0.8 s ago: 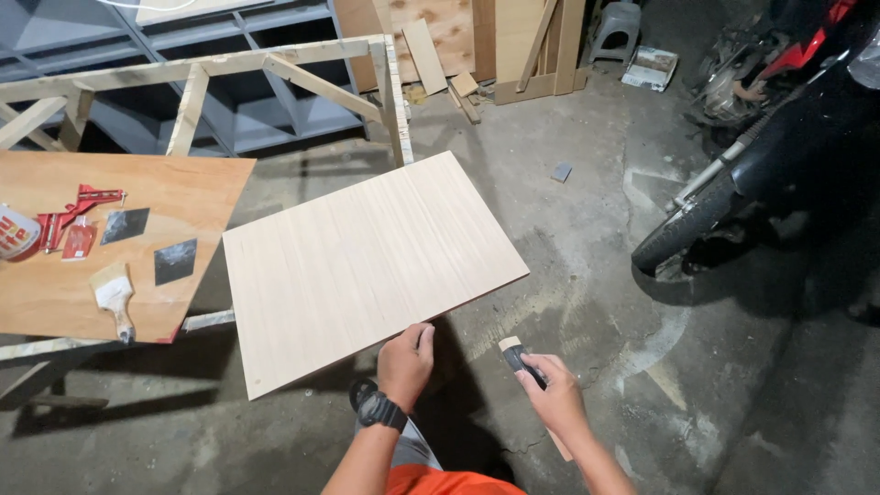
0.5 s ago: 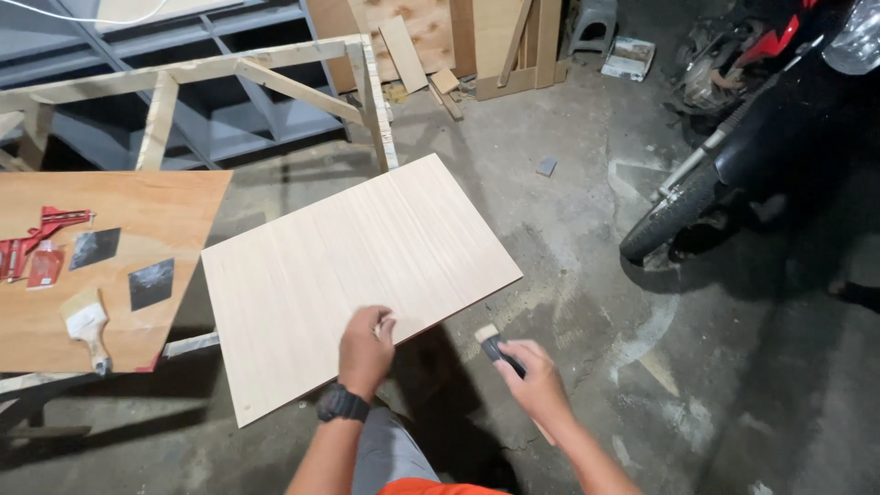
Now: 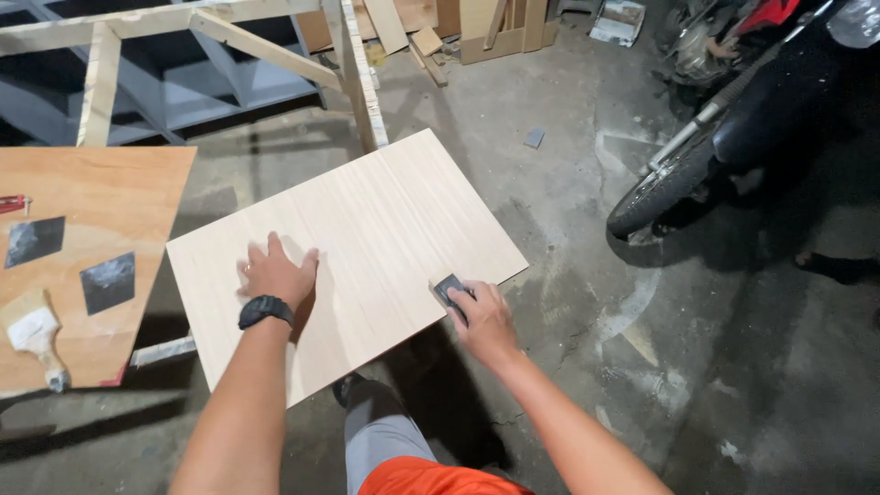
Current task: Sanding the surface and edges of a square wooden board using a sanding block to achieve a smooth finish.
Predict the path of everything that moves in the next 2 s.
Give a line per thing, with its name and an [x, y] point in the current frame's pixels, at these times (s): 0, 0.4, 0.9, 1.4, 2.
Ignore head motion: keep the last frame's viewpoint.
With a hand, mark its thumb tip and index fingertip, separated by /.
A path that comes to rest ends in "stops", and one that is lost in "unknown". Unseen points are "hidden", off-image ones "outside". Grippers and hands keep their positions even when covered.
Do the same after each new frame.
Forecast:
wooden sanding block wrapped in dark sandpaper: [458, 300] [445, 286] [400, 194] [441, 277] [384, 154]
left hand: [316, 250]/[270, 235] [344, 284]/[286, 231] [345, 285]/[287, 231] [344, 280]/[286, 229] [339, 279]/[290, 230]
right hand: [450, 310]/[450, 295] [441, 298]/[440, 287] [396, 204]/[394, 197] [444, 290]/[439, 281] [383, 166]/[382, 157]

